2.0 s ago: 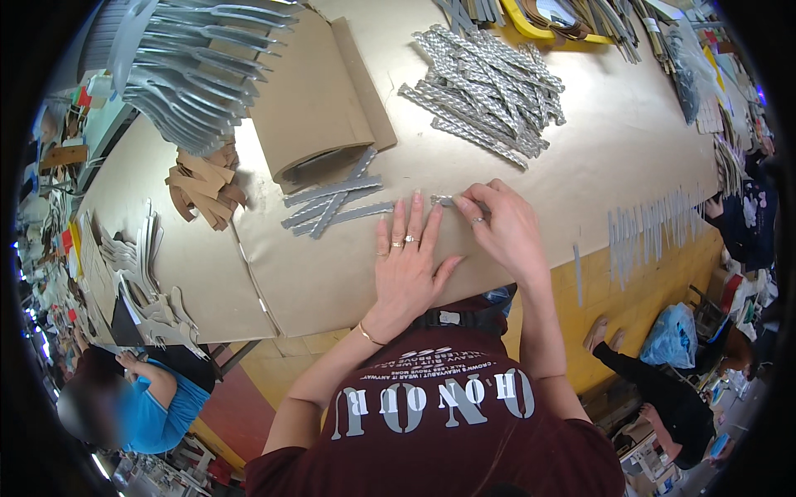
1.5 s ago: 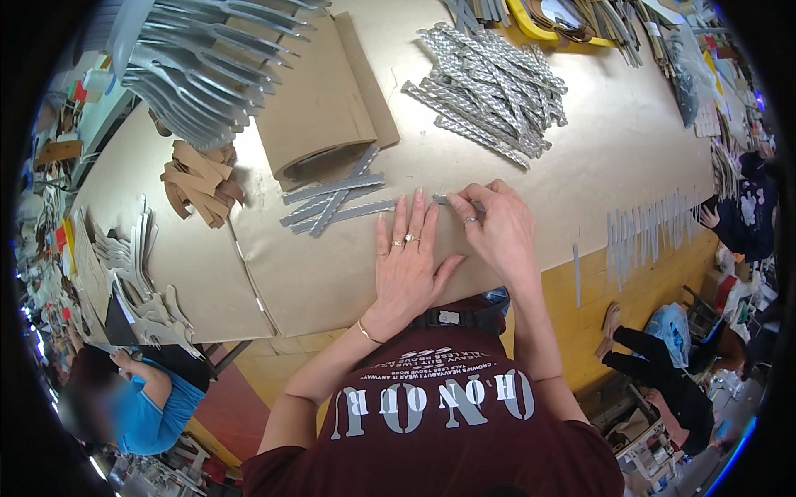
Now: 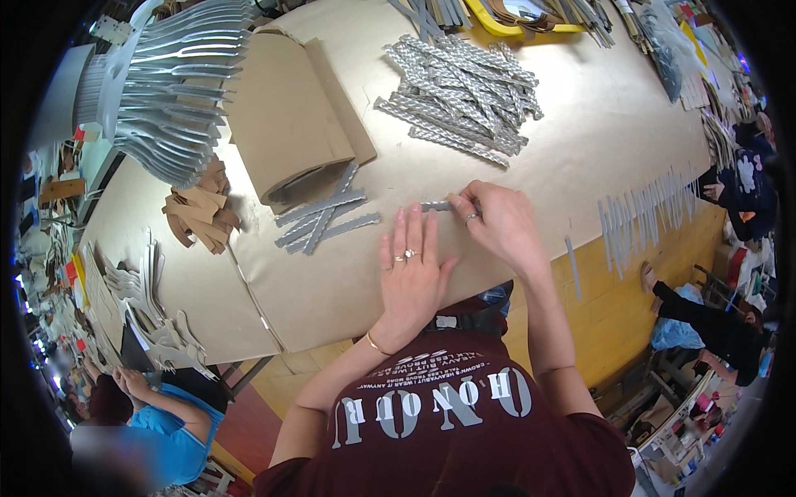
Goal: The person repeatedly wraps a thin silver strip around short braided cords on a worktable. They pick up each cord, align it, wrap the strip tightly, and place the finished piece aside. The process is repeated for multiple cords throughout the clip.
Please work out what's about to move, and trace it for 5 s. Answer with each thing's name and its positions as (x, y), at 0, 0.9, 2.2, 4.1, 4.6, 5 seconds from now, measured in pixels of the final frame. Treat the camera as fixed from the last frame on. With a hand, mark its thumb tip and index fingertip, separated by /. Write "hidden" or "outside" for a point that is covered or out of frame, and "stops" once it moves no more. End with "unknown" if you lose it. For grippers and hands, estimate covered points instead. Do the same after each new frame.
left hand: (453, 260)/(428, 214) (476, 252)/(454, 205) (475, 237)/(450, 201) (446, 253)/(422, 212) (448, 251)/(431, 209) (459, 247)/(435, 204)
right hand: (455, 198)/(468, 209) (456, 191)/(473, 195) (470, 183)/(479, 183) (459, 205)/(470, 206) (457, 198)/(467, 205) (478, 205)/(487, 208)

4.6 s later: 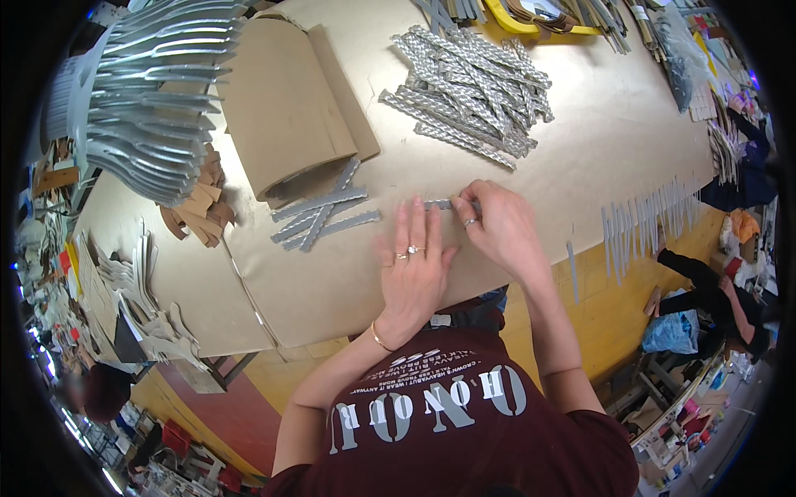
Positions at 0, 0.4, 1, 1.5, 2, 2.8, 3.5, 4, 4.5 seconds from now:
silver braided cord: (445, 203) (461, 202) (462, 203) (465, 203) (460, 203) (456, 213) stops
thin silver-grey strip: (446, 205) (460, 208) (461, 207) (463, 206) (458, 206) (453, 216) stops
left hand: (448, 250)/(433, 207) (459, 247)/(437, 202) (454, 245)/(449, 204) (448, 240)/(464, 200) (453, 245)/(461, 204) (463, 257)/(456, 211) (466, 256)/(471, 213) (474, 255)/(480, 214) (477, 250)/(489, 213)
right hand: (461, 198)/(469, 205) (481, 205)/(490, 209) (482, 207)/(492, 210) (508, 213)/(515, 219) (503, 210)/(511, 219) (500, 219)/(506, 221) (499, 216)/(507, 222) (507, 215)/(512, 221) (506, 230)/(509, 217)

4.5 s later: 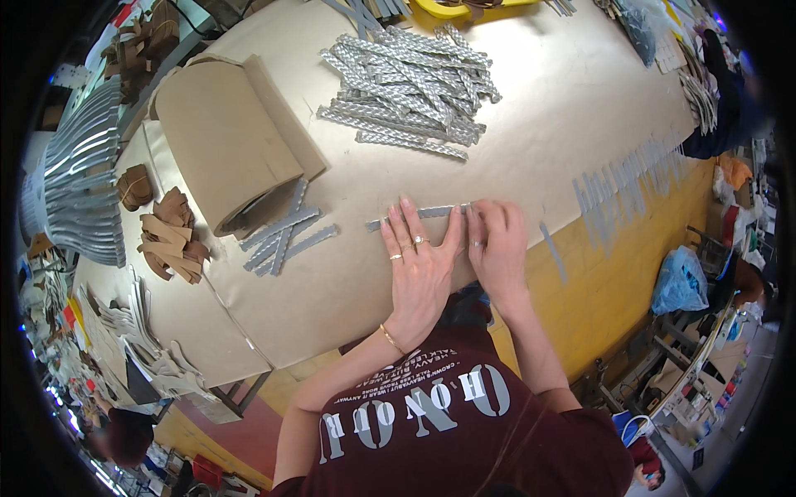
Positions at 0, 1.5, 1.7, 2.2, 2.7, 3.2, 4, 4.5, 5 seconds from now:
silver braided cord: (420, 211) (430, 216) (418, 236) (301, 252) stops
silver braided cord: hidden hidden hidden hidden (411, 192) (414, 191) (410, 217) (383, 218) (381, 224)
thin silver-grey strip: (553, 252) (553, 252) (553, 252) (553, 252) (552, 250) (551, 249) (437, 230) (418, 226) (395, 223)
left hand: (448, 246)/(453, 207) (425, 223)/(422, 208) (405, 238)/(400, 229) (325, 265)/(311, 257) (437, 267)/(423, 221) (439, 235)/(431, 188) (427, 225)/(426, 208) (417, 251)/(407, 215) (393, 252)/(383, 224)
right hand: (474, 221)/(474, 207) (480, 215)/(482, 197) (471, 195)/(475, 176) (423, 116)/(426, 107) (529, 211)/(537, 215) (542, 230)/(547, 245) (452, 231)/(459, 233) (425, 222)/(430, 222) (409, 217)/(417, 219)

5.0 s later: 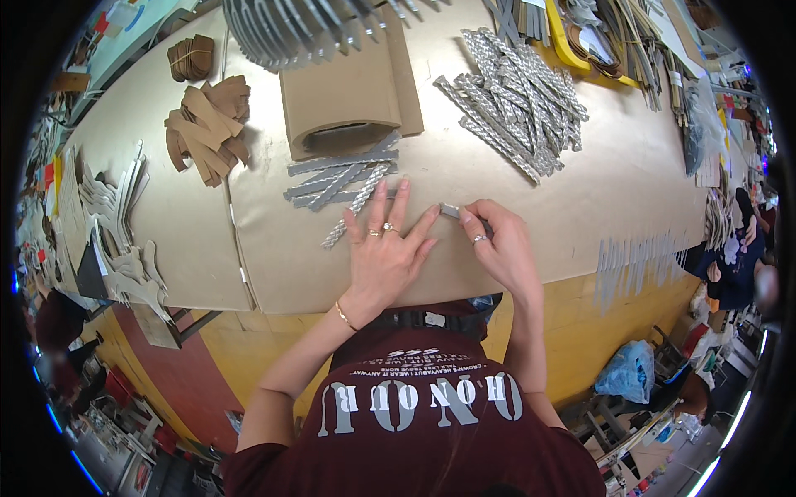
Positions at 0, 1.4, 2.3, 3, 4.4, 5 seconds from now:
silver braided cord: (438, 207) (465, 214) (479, 222) (474, 224) (479, 222) (480, 222)
thin silver-grey strip: (455, 212) (469, 217) (483, 224) (471, 240) (482, 225) (483, 226)
left hand: (430, 239)/(435, 208) (411, 238)/(434, 205) (441, 255)/(450, 210) (436, 258)/(455, 225) (454, 259)/(467, 221) (446, 255)/(473, 224)
right hand: (466, 212)/(468, 217) (470, 217)/(472, 220) (488, 227)/(491, 232) (466, 237)/(472, 237) (499, 237)/(504, 244) (507, 239)/(509, 243)

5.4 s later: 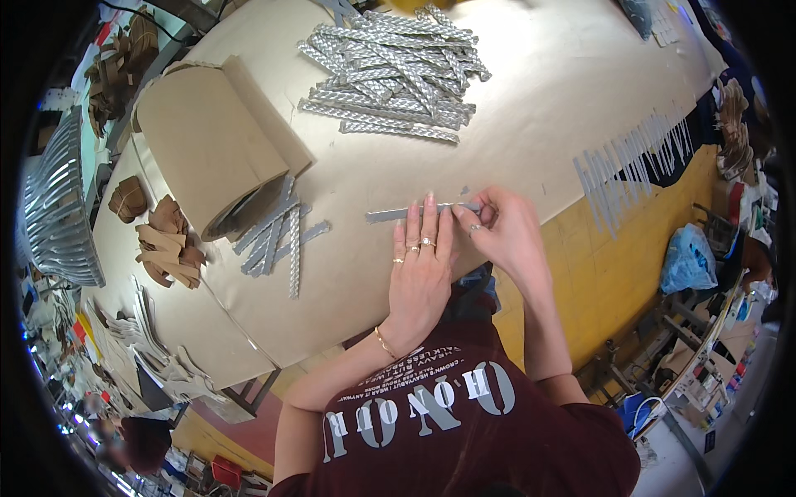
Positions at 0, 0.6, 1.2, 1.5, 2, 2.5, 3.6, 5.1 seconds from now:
left hand: (446, 253)/(441, 208) (458, 256)/(443, 209) (460, 251)/(459, 210) (457, 250)/(456, 210) (465, 259)/(465, 216) (463, 269)/(464, 228) (468, 269)/(466, 228) unknown
right hand: (465, 210)/(477, 211) (475, 212)/(480, 216) (483, 229)/(482, 200) (480, 242)/(470, 209) (486, 228)/(491, 216) (477, 226)/(480, 216) stops

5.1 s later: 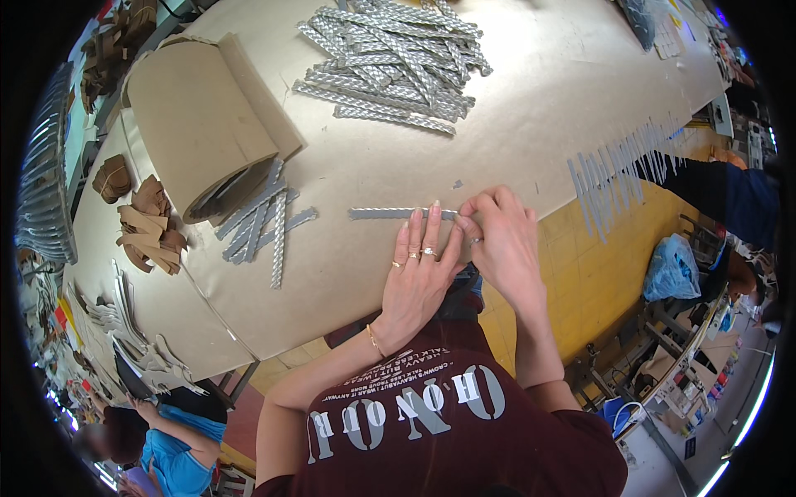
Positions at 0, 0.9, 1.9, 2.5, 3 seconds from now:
right hand: (464, 219)/(470, 213) (467, 220)/(472, 213) (506, 192)/(505, 172) (556, 195)/(567, 191) (572, 183)/(577, 197)

